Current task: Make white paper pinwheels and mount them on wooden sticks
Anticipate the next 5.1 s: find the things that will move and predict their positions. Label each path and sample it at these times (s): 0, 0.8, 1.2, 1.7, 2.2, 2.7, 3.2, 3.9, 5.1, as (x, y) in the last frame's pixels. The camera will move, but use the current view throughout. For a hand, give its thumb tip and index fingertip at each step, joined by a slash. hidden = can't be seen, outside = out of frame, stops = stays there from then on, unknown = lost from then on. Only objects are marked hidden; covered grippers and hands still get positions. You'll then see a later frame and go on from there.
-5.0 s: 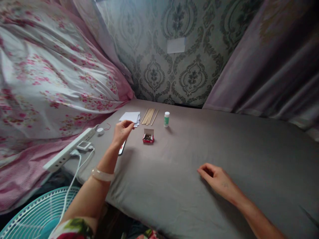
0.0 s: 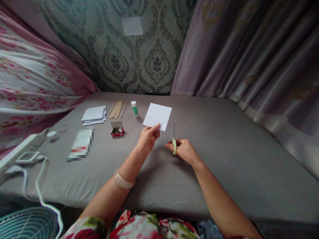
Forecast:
scissors with pale green handles: (174, 139) (169, 143) (169, 143) (170, 143) (169, 142) (169, 142) (168, 142) (168, 142) (170, 141)
right hand: (164, 144)/(167, 147) (164, 145)/(168, 155) (164, 146)/(169, 154) (164, 146)/(171, 154) (164, 146)/(169, 155) (162, 148)/(172, 154) (162, 149)/(173, 154) stops

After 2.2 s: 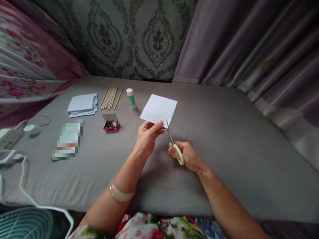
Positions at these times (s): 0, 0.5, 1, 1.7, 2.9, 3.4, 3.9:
right hand: (167, 148)/(171, 156) (165, 150)/(175, 156) (164, 151)/(176, 155) (163, 148)/(175, 155) (164, 147)/(178, 153) stops

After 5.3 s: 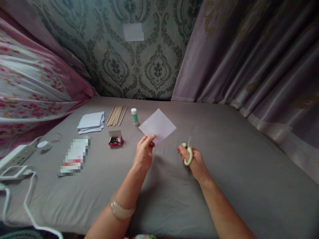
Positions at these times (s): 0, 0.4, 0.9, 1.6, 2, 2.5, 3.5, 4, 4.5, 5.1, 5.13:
white square paper sheet: (158, 127) (172, 143) (177, 135) (159, 126) (160, 128) (159, 126) (158, 127) (159, 126) (164, 127) stops
scissors with pale green handles: (188, 147) (194, 143) (198, 144) (172, 158) (172, 158) (172, 157) (171, 157) (172, 157) (174, 156) stops
left hand: (157, 136)/(154, 137) (166, 144)/(167, 144) (177, 147)/(175, 145) (162, 138)/(159, 136) (164, 139)/(160, 137) (164, 139)/(160, 137) (163, 138)/(160, 136) (164, 139)/(160, 136) (168, 141)/(164, 138) stops
right hand: (179, 147)/(180, 155) (184, 147)/(190, 154) (186, 145)/(189, 152) (167, 163)/(172, 169) (166, 164)/(174, 170) (165, 165)/(175, 169) (164, 163)/(175, 169) (165, 162)/(176, 169) (167, 160)/(177, 167) stops

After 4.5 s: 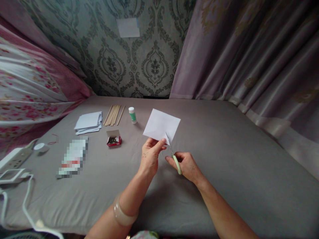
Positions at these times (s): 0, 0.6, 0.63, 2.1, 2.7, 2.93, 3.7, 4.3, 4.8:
white square paper sheet: (162, 126) (162, 126) (162, 126) (163, 129) (174, 138) (177, 133) (159, 127) stops
scissors with pale green handles: (173, 155) (174, 154) (174, 154) (190, 143) (194, 141) (198, 141) (172, 157) stops
left hand: (166, 140)/(163, 137) (166, 140)/(163, 138) (166, 140)/(163, 138) (159, 138)/(156, 139) (165, 138)/(164, 137) (173, 143)/(171, 140) (163, 138)/(159, 141) (163, 138)/(159, 139) (163, 138)/(159, 138)
right hand: (166, 159)/(177, 166) (166, 159)/(178, 166) (166, 159)/(178, 166) (181, 144)/(180, 149) (183, 145)/(186, 150) (185, 143)/(187, 149) (166, 158)/(172, 165) (163, 164)/(175, 168) (164, 164)/(176, 168)

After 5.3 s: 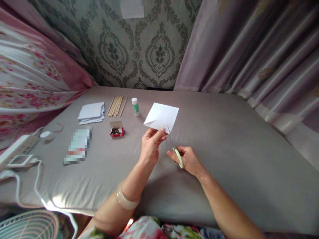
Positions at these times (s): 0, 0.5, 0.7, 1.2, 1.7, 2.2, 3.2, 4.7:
white square paper sheet: (161, 118) (163, 116) (166, 116) (166, 117) (167, 119) (167, 119) (169, 121) (183, 128)
scissors with pale green handles: (174, 147) (176, 147) (177, 147) (177, 146) (177, 146) (178, 146) (176, 148) (207, 136)
left hand: (166, 130)/(162, 129) (167, 130)/(164, 129) (170, 131)/(167, 131) (171, 132)/(168, 131) (171, 132)/(169, 131) (171, 132)/(169, 131) (168, 132)/(164, 131) (181, 139)/(179, 137)
right hand: (166, 154)/(179, 160) (166, 153)/(180, 159) (167, 152)/(180, 158) (168, 151)/(181, 158) (169, 151)/(182, 158) (170, 150)/(181, 158) (169, 153)/(178, 158) (193, 135)/(193, 140)

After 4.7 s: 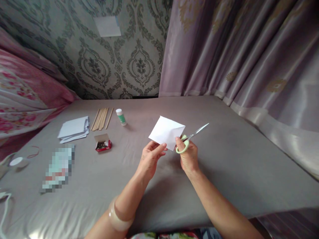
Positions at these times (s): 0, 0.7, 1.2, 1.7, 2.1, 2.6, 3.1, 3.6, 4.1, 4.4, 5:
white square paper sheet: (167, 133) (145, 125) (147, 126) (146, 126) (146, 126) (145, 125) (150, 127) stops
scissors with pale green handles: (189, 137) (164, 153) (162, 155) (162, 155) (162, 154) (162, 154) (164, 152) stops
left hand: (166, 144)/(165, 142) (151, 137)/(148, 135) (152, 138)/(150, 137) (152, 138)/(149, 137) (152, 138)/(149, 137) (151, 138)/(149, 136) (155, 139)/(153, 138) stops
right hand: (176, 139)/(178, 143) (157, 157)/(165, 163) (154, 161)/(167, 166) (154, 163)/(167, 165) (154, 162)/(168, 165) (155, 160)/(168, 164) (156, 159)/(168, 163) stops

